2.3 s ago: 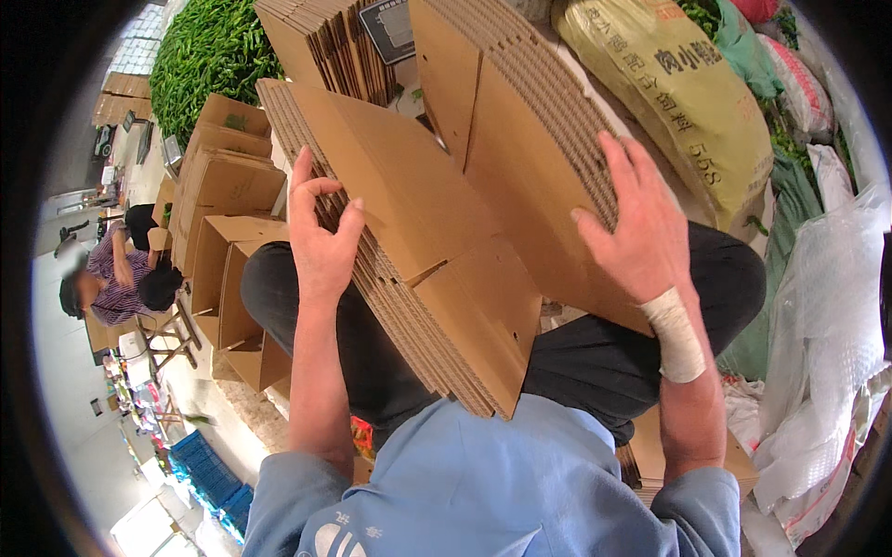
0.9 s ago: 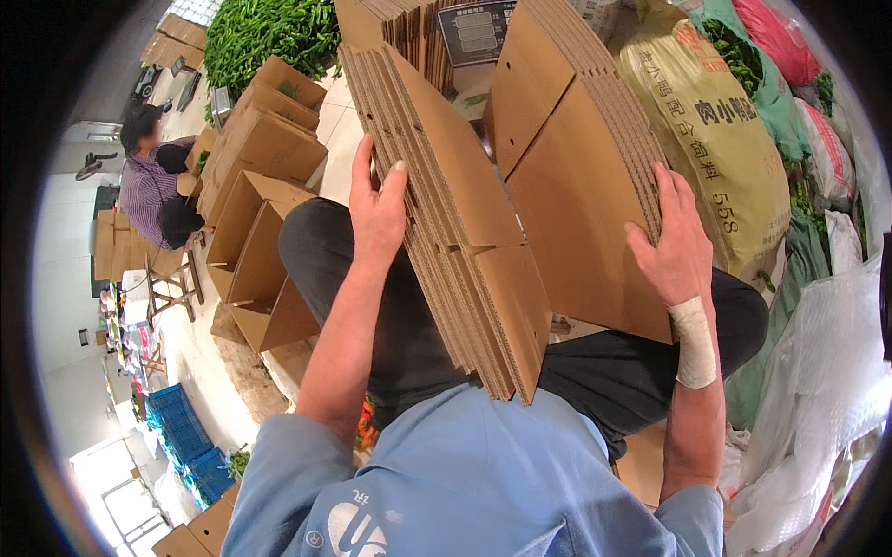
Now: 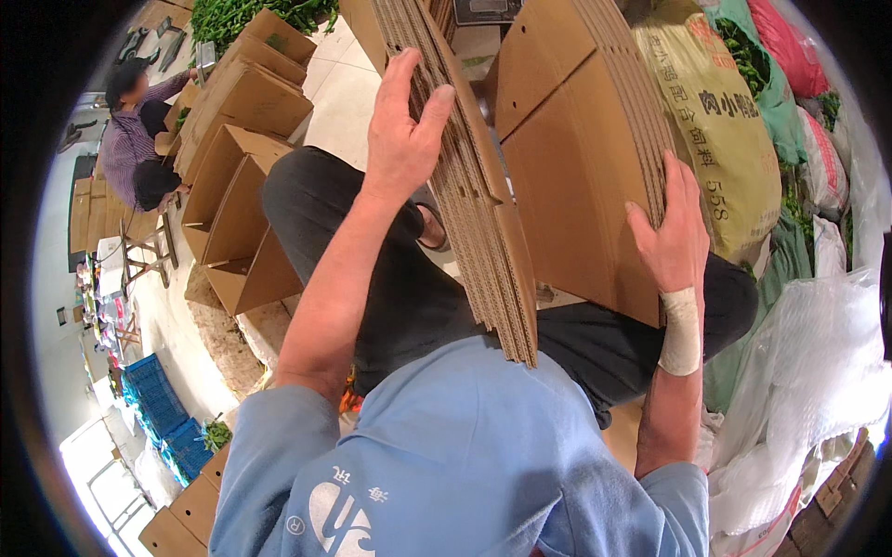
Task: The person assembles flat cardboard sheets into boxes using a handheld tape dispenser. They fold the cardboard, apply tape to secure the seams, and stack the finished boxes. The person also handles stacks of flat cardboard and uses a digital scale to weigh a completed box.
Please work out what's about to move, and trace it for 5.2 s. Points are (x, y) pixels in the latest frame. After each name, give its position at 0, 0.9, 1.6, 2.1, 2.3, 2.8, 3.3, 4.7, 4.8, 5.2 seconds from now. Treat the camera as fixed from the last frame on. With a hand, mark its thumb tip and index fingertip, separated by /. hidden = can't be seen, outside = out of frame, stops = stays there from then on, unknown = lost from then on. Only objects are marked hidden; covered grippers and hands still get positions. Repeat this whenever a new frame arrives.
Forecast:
stack of flat cardboard boxes: (467, 188) (450, 148) (449, 135) (459, 142) (460, 145) (447, 162) (438, 157) (430, 168) (426, 161) (440, 157)
stack of flat cardboard boxes: (585, 160) (583, 138) (574, 134) (545, 131) (544, 140) (572, 143) (569, 145) (675, 155) (664, 158) (552, 163)
left hand: (447, 92)/(416, 57) (409, 102)/(406, 86) (473, 112)/(400, 74) (472, 113)/(402, 67) (466, 109)/(404, 65) (450, 113)/(388, 73) (435, 104)/(376, 65) (394, 46)/(354, 29) (400, 58)/(348, 28) (416, 79)/(366, 34)
right hand: (641, 205)/(672, 154) (644, 213)/(676, 163) (629, 209)/(681, 148) (552, 204)/(614, 140) (556, 202)/(620, 139) (625, 178)/(669, 141) (583, 130)/(640, 78) (790, 119)/(758, 65) (735, 119)/(714, 94) (589, 174)/(580, 165)

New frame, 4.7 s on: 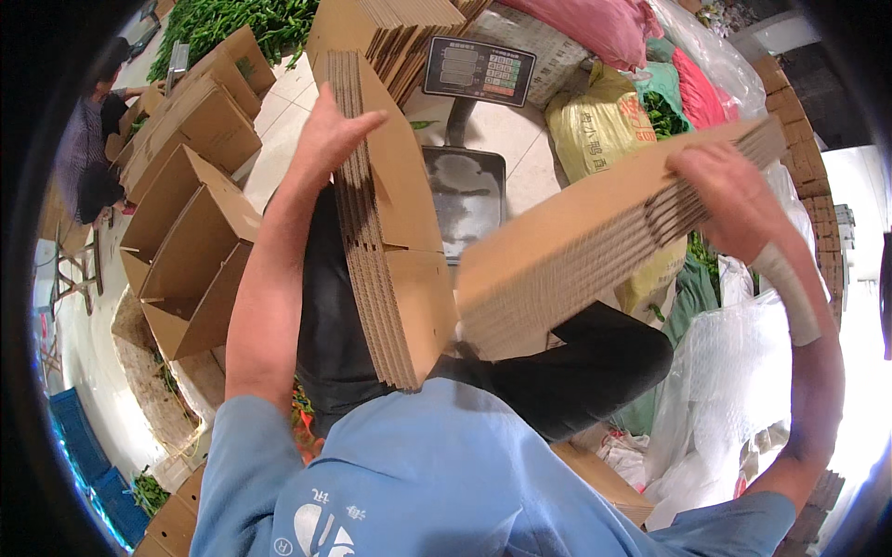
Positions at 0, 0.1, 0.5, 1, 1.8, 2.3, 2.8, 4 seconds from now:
stack of flat cardboard boxes: (390, 230) (386, 222) (398, 220) (399, 234) (473, 216) (493, 219) (512, 242) (441, 221)
stack of flat cardboard boxes: (606, 230) (598, 232) (506, 234) (476, 225) hidden hidden hidden hidden
yellow tape dispenser: hidden hidden (563, 286) (563, 286) hidden hidden hidden (545, 321)
left hand: (380, 108)/(342, 79) (379, 120)/(337, 77) (388, 143)/(350, 87) (409, 129)/(381, 91) (492, 124)/(451, 85) (385, 132)/(362, 92) (362, 154)/(358, 91) (437, 125)/(414, 77)
right hand: (699, 198)/(681, 163) (656, 201)/(643, 185) (535, 244)/(530, 237) (474, 186)/(465, 181) (478, 209)/(535, 152) (496, 210)/(547, 151) (489, 212)/(544, 150) (564, 320)/(574, 320)

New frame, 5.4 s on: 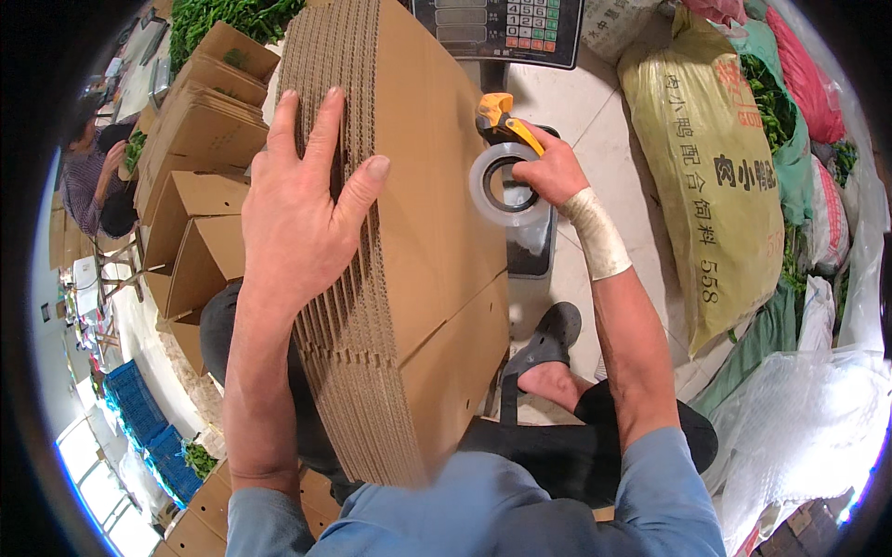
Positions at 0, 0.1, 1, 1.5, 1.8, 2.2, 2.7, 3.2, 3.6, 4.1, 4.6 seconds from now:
stack of flat cardboard boxes: (390, 244) (390, 244) (408, 273) (409, 285) (406, 300) (403, 300) (404, 305) (409, 303) (410, 296) (412, 270) (401, 256)
yellow tape dispenser: (505, 163) (502, 164) (504, 196) (498, 188) (500, 269) (522, 373) (510, 385) (527, 370) (533, 355) (597, 376) (531, 474)
left hand: (380, 163)/(334, 96) (380, 162)/(334, 96) (376, 149)/(335, 85) (369, 144)/(336, 78) (354, 148)/(332, 86) (354, 131)/(329, 70) (349, 144)/(336, 80) (361, 147)/(348, 82) (344, 129)/(377, 90) (366, 136)/(388, 113) (424, 127)/(399, 59)
right hand: (517, 168)/(514, 120) (514, 167)/(510, 119) (515, 201)/(512, 151) (507, 190)/(490, 150) (517, 279)/(489, 237) (538, 373)/(501, 337) (529, 390)/(503, 346) (543, 370)/(499, 340) (546, 360)/(502, 339) (614, 385)/(575, 326) (559, 483)/(476, 402)

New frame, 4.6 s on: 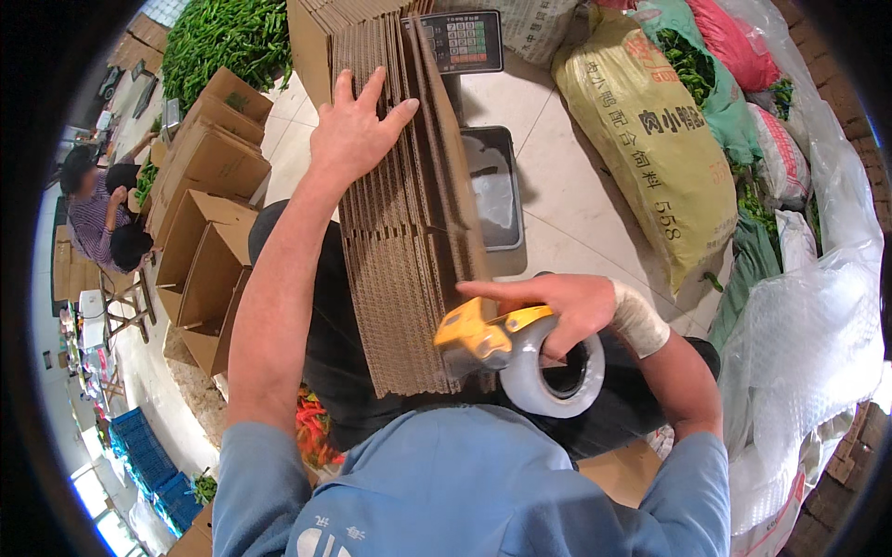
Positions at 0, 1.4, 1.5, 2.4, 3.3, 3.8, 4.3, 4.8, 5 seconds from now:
stack of flat cardboard boxes: (393, 216) (403, 217) (402, 214) (409, 213) (404, 226) (401, 233) (399, 212) (394, 225) (402, 221)
yellow tape dispenser: (525, 352) (502, 198) (494, 193) (468, 173) (513, 331) (521, 310) (568, 269) (565, 330) (589, 326)
flat cardboard box: (453, 167) (549, 168) stops
flat cardboard box: hidden hidden hidden hidden hidden hidden hidden (466, 167) (484, 170)
left hand: (402, 116)/(381, 75) (375, 113)/(359, 78) stops
right hand: (555, 358)/(462, 288) (508, 202)/(499, 169) (501, 195)/(496, 160) (472, 174)/(457, 149) (528, 330)/(489, 305) (529, 308)/(491, 312) (594, 275)/(531, 215) (596, 330)/(505, 256) (610, 323)/(533, 254)

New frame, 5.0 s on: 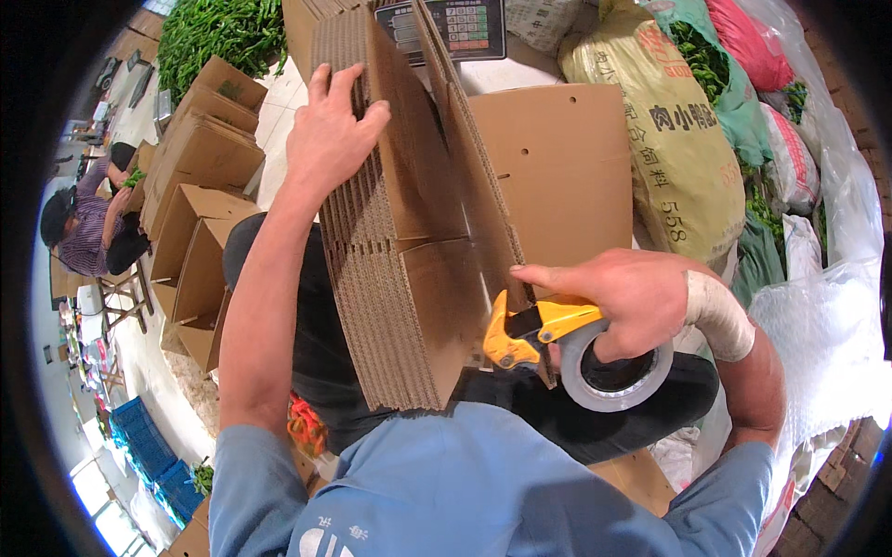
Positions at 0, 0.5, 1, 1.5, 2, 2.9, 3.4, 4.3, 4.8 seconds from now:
stack of flat cardboard boxes: (390, 223) (393, 228) (400, 212) (418, 206) (414, 215) (403, 205) (468, 191) (481, 189) (463, 191)
yellow tape dispenser: (583, 348) (635, 318) (618, 212) (636, 207) (666, 186) (632, 169) (668, 159) (771, 189) (572, 155)
flat cardboard box: (477, 174) (492, 186) (531, 185) (562, 197) (603, 188) (587, 187) (624, 179) hidden hidden
flat cardboard box: hidden hidden hidden hidden hidden (438, 182) (517, 181) (610, 172) (610, 172)
left hand: (380, 102)/(352, 66) (363, 113)/(338, 76) (339, 124)/(323, 83) (358, 114)/(341, 72) (383, 102)/(357, 62) (388, 96)/(373, 56) (471, 82)/(460, 36) (479, 70)/(449, 27) (444, 71)/(425, 35)
right hand: (606, 346)/(528, 267) (661, 321)/(611, 263) (622, 216)/(623, 202) (640, 211)/(645, 197) (673, 189)/(683, 179) (637, 174)/(644, 174) (672, 161)/(677, 161) (770, 198)/(795, 200) (577, 152)/(579, 126)

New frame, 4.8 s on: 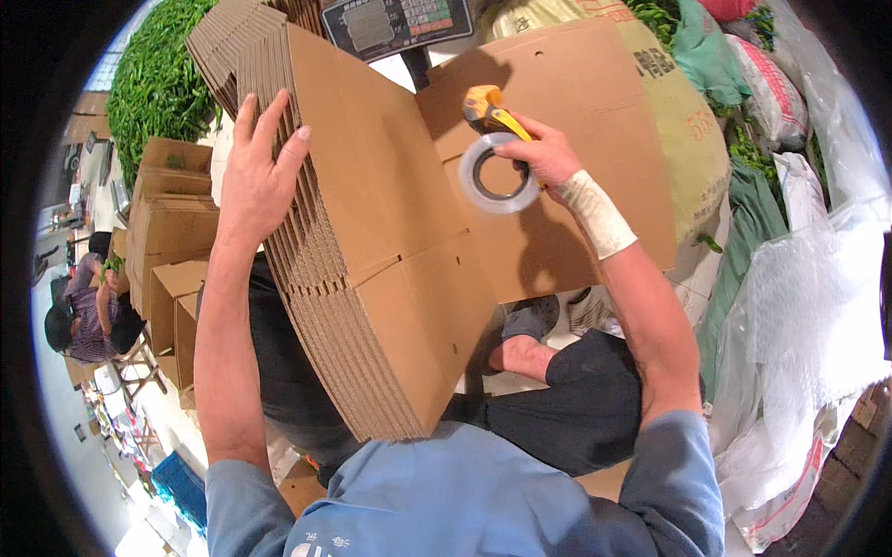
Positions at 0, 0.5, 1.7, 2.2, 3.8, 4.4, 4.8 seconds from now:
stack of flat cardboard boxes: (362, 244) (365, 207) (373, 271) (374, 262) (361, 223) (361, 261) (360, 271)
yellow tape dispenser: (496, 153) (439, 140) (524, 312) (577, 300) (442, 174) (512, 341) (512, 320)
flat cardboard box: hidden hidden hidden (408, 242) (518, 151) stops
left hand: (301, 129)/(280, 93) (313, 126)/(292, 86) (311, 114)/(291, 80) (324, 111)/(295, 76) (304, 137)/(289, 90) (305, 127)/(287, 82) (301, 129)/(281, 86)
right hand: (497, 150)/(501, 115) (439, 132)/(436, 104) (496, 322)/(477, 308) (557, 305)/(540, 285) (418, 148)/(423, 151) (488, 340)/(475, 318) (491, 339)/(493, 332)

